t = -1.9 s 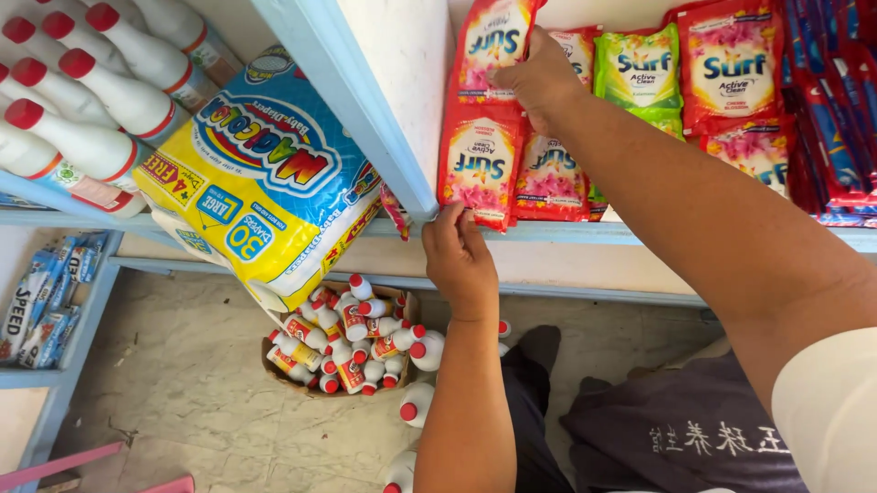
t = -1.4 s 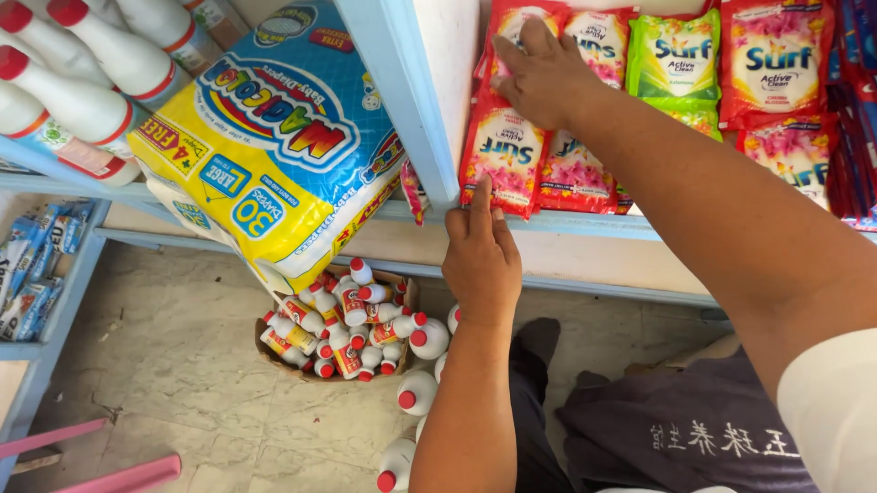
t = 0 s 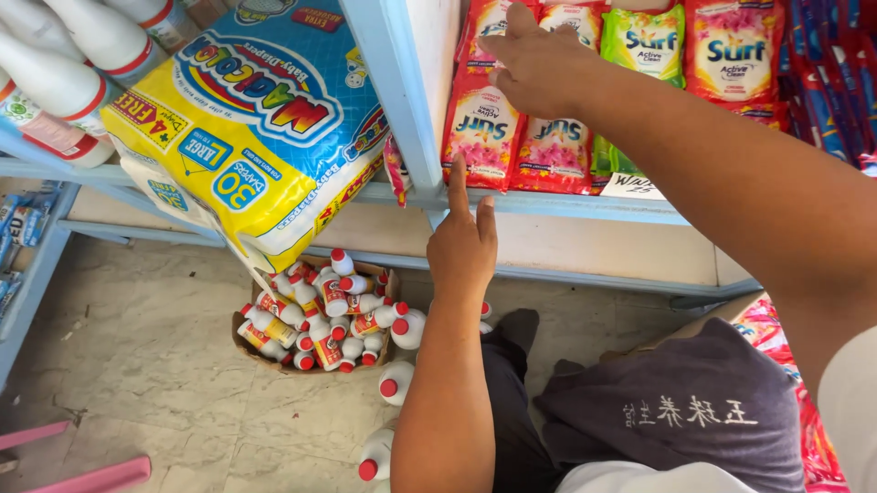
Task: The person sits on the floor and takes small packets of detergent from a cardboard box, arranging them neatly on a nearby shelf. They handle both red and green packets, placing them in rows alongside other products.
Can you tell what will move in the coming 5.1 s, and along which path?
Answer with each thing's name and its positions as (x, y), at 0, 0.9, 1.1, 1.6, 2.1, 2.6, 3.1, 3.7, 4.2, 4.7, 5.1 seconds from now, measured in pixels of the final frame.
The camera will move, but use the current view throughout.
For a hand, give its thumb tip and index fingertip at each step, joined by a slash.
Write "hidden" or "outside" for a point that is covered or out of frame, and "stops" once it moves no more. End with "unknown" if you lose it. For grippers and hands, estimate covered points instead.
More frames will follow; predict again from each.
red Surf detergent sachet strip: (489, 85) (534, 97) stops
pink and yellow Surf sachet strip: hidden hidden hidden hidden outside outside (875, 336) (724, 309) (627, 316) (643, 314) (668, 334)
left hand: (490, 199)/(453, 158) (569, 285)/(576, 263) (605, 302)/(612, 280) (642, 324)/(647, 304) (688, 329)/(695, 311) (718, 338)/(732, 322) (664, 334)/(673, 305) (649, 329)/(655, 305) (577, 293)/(589, 272) (609, 319)/(641, 295) (613, 307)/(627, 273)
right hand: (504, 78)/(488, 37) outside outside outside outside outside outside (818, 306)/(833, 300) (689, 352)/(693, 348) (668, 321)/(669, 324) (716, 311)/(719, 317)

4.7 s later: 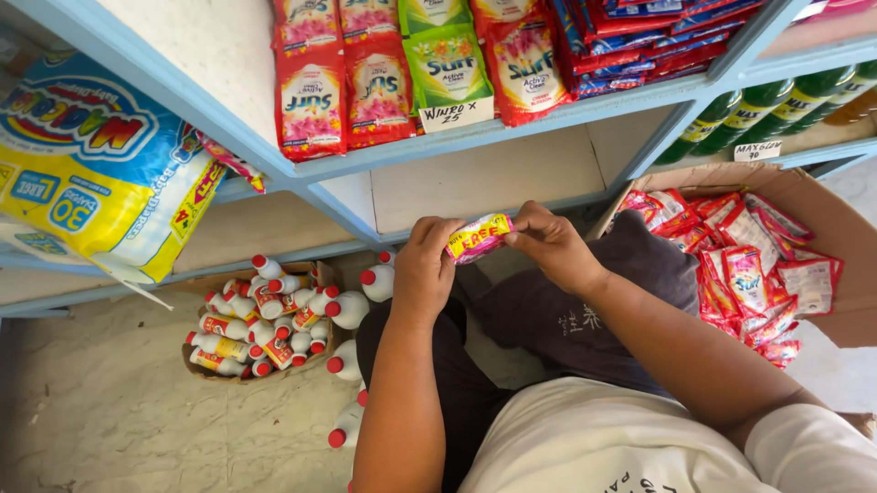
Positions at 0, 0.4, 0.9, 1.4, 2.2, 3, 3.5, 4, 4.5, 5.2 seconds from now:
pink and yellow Surf sachet strip: (480, 237) (500, 247) (512, 237) (503, 248) (522, 217) outside outside (454, 6) (459, 28) (472, 28)
left hand: (448, 251)/(460, 221) (451, 240)/(447, 206) (476, 244)/(476, 219) (473, 244)/(475, 238) (471, 242)/(460, 210) (436, 122)/(406, 90) (437, 92)/(404, 51) (437, 94)/(435, 78) (440, 108)/(432, 82) (389, 190)/(395, 178)
right hand: (510, 237)/(510, 239) (530, 214)/(530, 219) (541, 208)/(538, 207) (534, 231)/(528, 218) (522, 205)/(513, 189) outside outside outside outside (681, 214)/(683, 176)

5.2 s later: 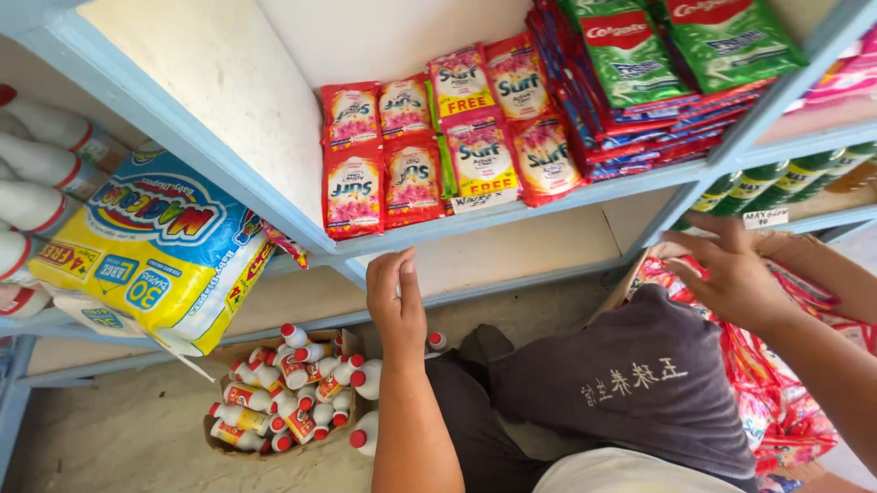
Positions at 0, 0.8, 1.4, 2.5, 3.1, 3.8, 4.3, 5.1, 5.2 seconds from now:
red Surf detergent sachet strip: hidden hidden hidden (731, 424) (752, 395) (726, 340) (713, 327) (724, 322) (726, 324)
left hand: (408, 262)/(414, 251) (451, 281)/(456, 273) (447, 282)/(450, 275) (522, 312)/(524, 306) (530, 317)/(532, 312) (521, 325)/(524, 315) (516, 331)/(517, 318) (507, 336)/(509, 322) (508, 335)/(509, 322)
right hand: (676, 276)/(674, 242) (761, 380)/(763, 374) (774, 384)/(772, 386) (751, 469)/(735, 447) (767, 386)/(772, 381) (700, 367)/(713, 345) (714, 341)/(724, 321) (707, 348)/(718, 331) (708, 347)/(720, 328)

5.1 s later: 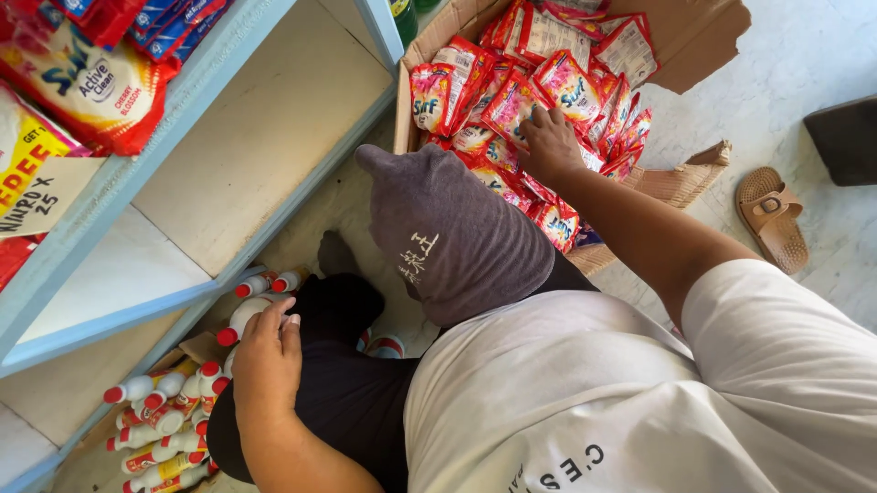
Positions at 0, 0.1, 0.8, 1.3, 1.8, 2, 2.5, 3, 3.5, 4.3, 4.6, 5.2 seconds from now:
red Surf detergent sachet strip: (523, 116) (527, 118) (519, 108) (483, 49) (308, 358) (282, 359) (322, 325) (309, 312) (190, 265) outside outside outside
left hand: (295, 319)/(291, 301) (295, 318)/(291, 301) (288, 333)/(284, 316) (297, 347)/(296, 325) (271, 408)/(246, 376) (249, 426)/(208, 388) (279, 372)/(258, 352) (277, 374)/(254, 345) (238, 385)/(200, 360) (69, 265)/outside (76, 269)/outside (95, 263)/(4, 224)
right hand: (521, 156)/(522, 132) (522, 154)/(522, 127) (526, 131)/(534, 123) (500, 102)/(446, 33) (294, 379)/(243, 354) (286, 386)/(238, 367) (310, 376)/(283, 338) (272, 350)/(247, 317) (67, 305)/(17, 268) outside outside outside

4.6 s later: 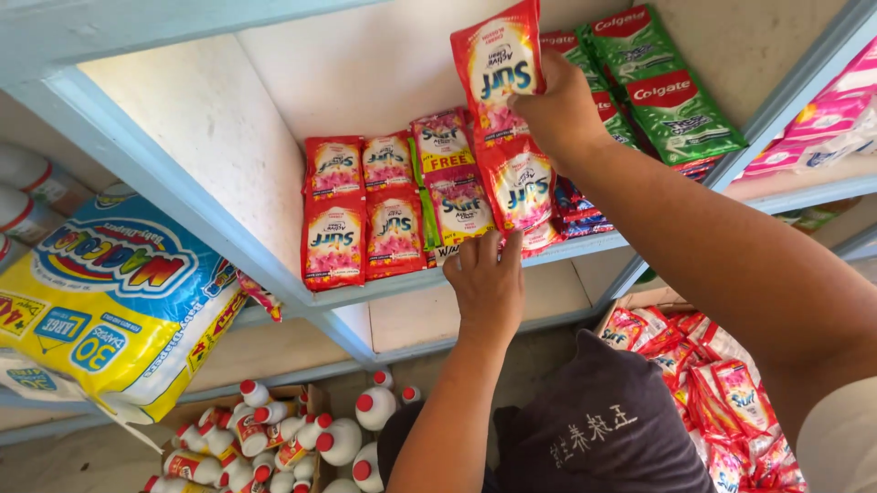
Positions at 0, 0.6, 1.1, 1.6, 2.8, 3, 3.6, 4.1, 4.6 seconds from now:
red Surf detergent sachet strip: (510, 134) (497, 146) (499, 153) (490, 158) (516, 189) stops
red Surf detergent sachet strip: hidden hidden hidden hidden hidden hidden (704, 476) (703, 460) (719, 464)
left hand: (518, 263)/(521, 232) (521, 266)/(528, 229) (515, 255)/(513, 234) (511, 260)/(512, 232) (415, 293)/(411, 283) (434, 334)/(434, 323) (486, 364)/(488, 355) (564, 366)/(568, 355) (606, 363)/(612, 354)
right hand: (507, 99)/(507, 66) (494, 110)/(489, 90) (507, 107)/(502, 67) (462, 147)/(467, 122) (689, 322)/(686, 298) (744, 401)/(748, 392) (720, 464)/(726, 475) (689, 470)/(723, 460) (750, 479)/(754, 470)

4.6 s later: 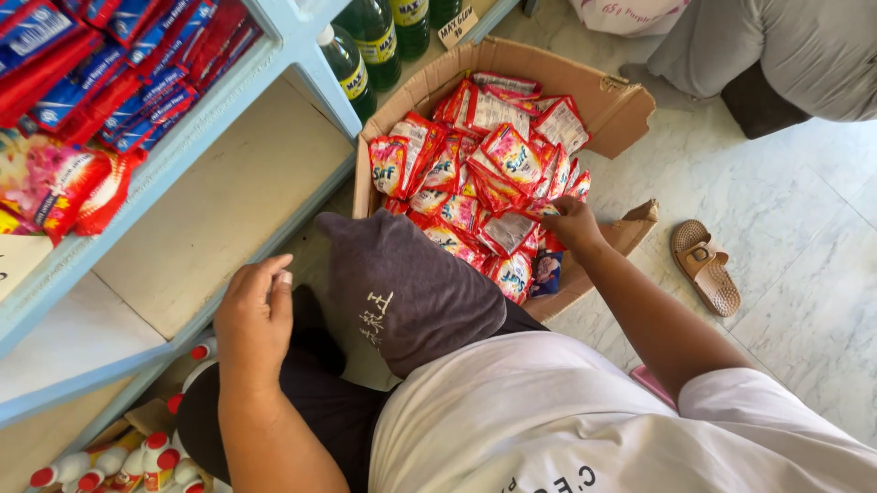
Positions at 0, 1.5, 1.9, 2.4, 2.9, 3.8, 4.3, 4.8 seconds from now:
red Surf detergent sachet strip: (518, 226) (143, 400) (60, 461) (189, 403) (138, 400) (175, 376) (174, 381) (228, 394)
left hand: (286, 274)/(287, 258) (153, 388)/(103, 382) (122, 427)/(67, 418) (176, 407)/(142, 386) (186, 407)/(150, 390) (160, 411)/(157, 395) (135, 417)/(124, 427) (158, 415)/(149, 417)
right hand: (542, 223)/(545, 211) (257, 369)/(188, 360) (192, 376)/(154, 342) (183, 343)/(182, 338) (190, 364)/(179, 368) (195, 347)/(175, 351) (211, 339)/(211, 336) (248, 305)/(245, 295)

